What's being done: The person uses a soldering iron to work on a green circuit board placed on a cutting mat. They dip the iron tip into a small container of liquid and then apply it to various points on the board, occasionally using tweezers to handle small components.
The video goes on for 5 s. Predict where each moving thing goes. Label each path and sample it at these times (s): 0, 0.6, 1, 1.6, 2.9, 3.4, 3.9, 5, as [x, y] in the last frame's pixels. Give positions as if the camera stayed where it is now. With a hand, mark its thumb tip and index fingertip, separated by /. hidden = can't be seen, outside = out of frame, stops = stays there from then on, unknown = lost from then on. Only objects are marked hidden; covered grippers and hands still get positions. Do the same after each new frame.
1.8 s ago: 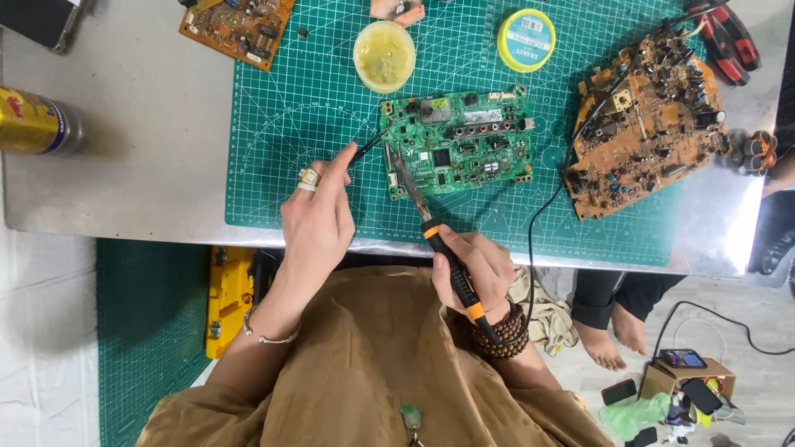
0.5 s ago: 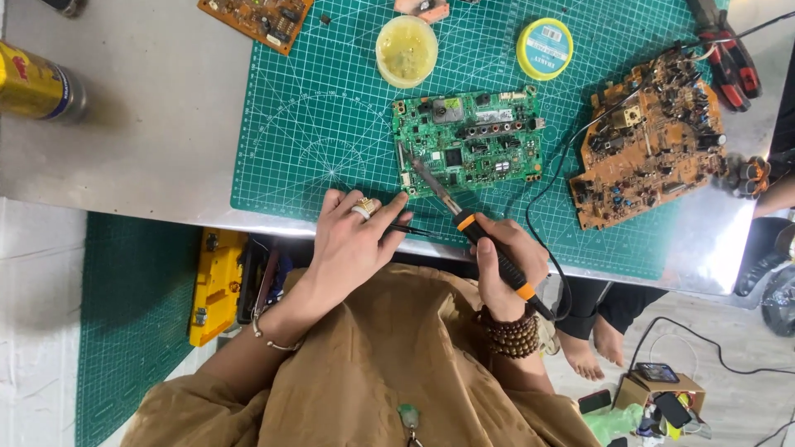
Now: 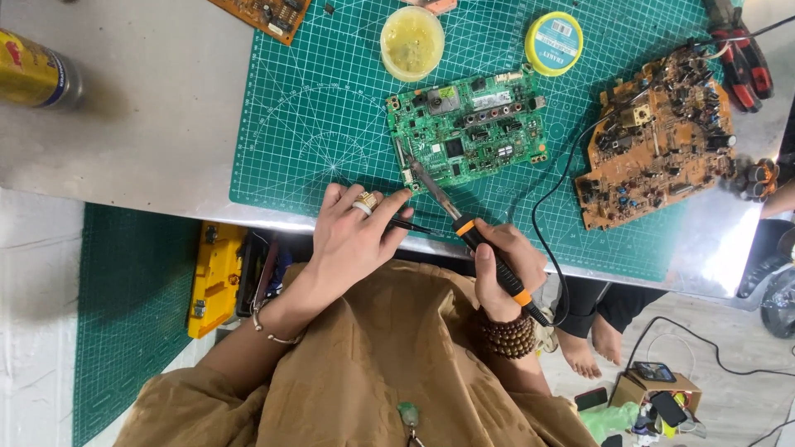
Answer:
black tweezers: [407, 225] [370, 165] [372, 164] stops
left hand: [405, 213]/[409, 197] [366, 174]/[369, 164] [369, 172]/[367, 164] [373, 171]/[369, 165] [370, 170]/[370, 166] [369, 169]/[369, 163] [369, 168]/[365, 164] [368, 165]/[360, 173]
right hand: [484, 242]/[474, 229] [475, 249]/[467, 238] [480, 247]/[471, 233] [481, 244]/[470, 234] [476, 243]/[466, 228] [463, 249]/[460, 231] [458, 252]/[456, 234] [475, 244]/[464, 230]

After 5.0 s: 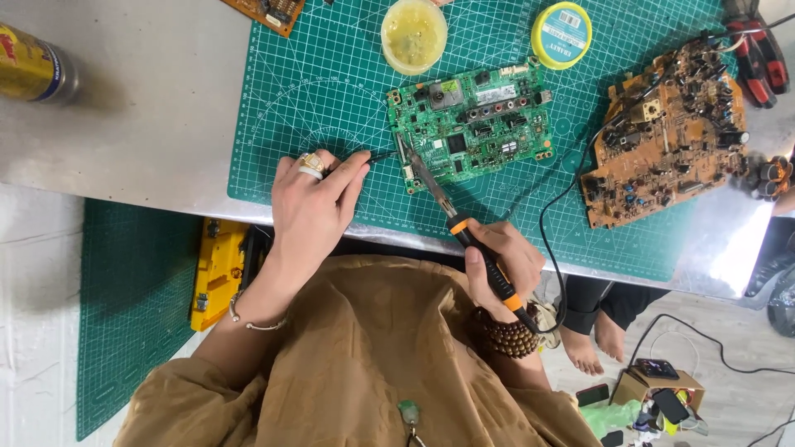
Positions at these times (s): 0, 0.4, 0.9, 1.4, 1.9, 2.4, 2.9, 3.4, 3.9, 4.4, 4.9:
black and orange soldering iron: [465, 235] [467, 231] [469, 230] [484, 238] [505, 220] [504, 222] [502, 224] [485, 238] [491, 234] [486, 237] [481, 239]
left hand: [367, 163]/[358, 170] [367, 163]/[358, 166] [368, 163]/[359, 168] [370, 166]/[359, 169] [367, 161]/[356, 167] [372, 170]/[371, 158] stops
right hand: [475, 244]/[464, 229] [479, 236]/[467, 226] [483, 236]/[470, 228] [501, 239]/[489, 236] [523, 222]/[509, 217] [525, 223]/[508, 217] [525, 224]/[506, 217] [497, 242]/[484, 237] [510, 235]/[494, 231] [501, 242]/[486, 236] [493, 243]/[480, 237]

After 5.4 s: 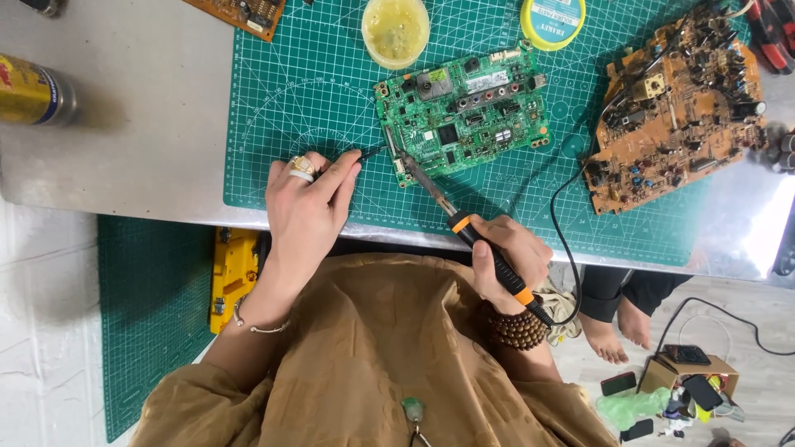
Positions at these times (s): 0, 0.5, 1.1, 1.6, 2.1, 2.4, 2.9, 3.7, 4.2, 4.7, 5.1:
right hand: [480, 237]/[469, 232] [497, 226]/[481, 224] [498, 227]/[483, 224] [491, 229]/[478, 227] [480, 240]/[469, 232] [470, 224]/[460, 214] [468, 227]/[458, 216] [488, 237]/[475, 229] [492, 238]/[480, 231] [494, 236]/[481, 230] [483, 228]/[474, 223]

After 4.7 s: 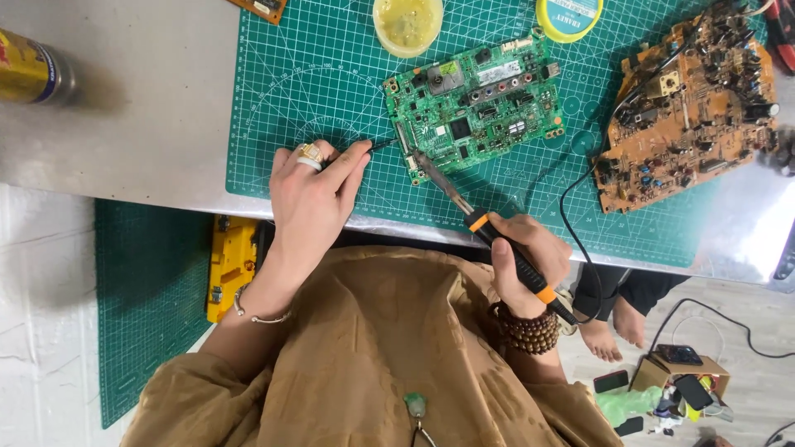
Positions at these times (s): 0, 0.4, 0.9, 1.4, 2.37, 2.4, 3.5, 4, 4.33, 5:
black and orange soldering iron: [487, 231] [480, 222] [475, 220] [484, 221] [523, 195] stops
right hand: [501, 233]/[488, 226] [491, 224]/[481, 219] [486, 223]/[477, 221] [499, 224]/[484, 220] [543, 194]/[524, 195] stops

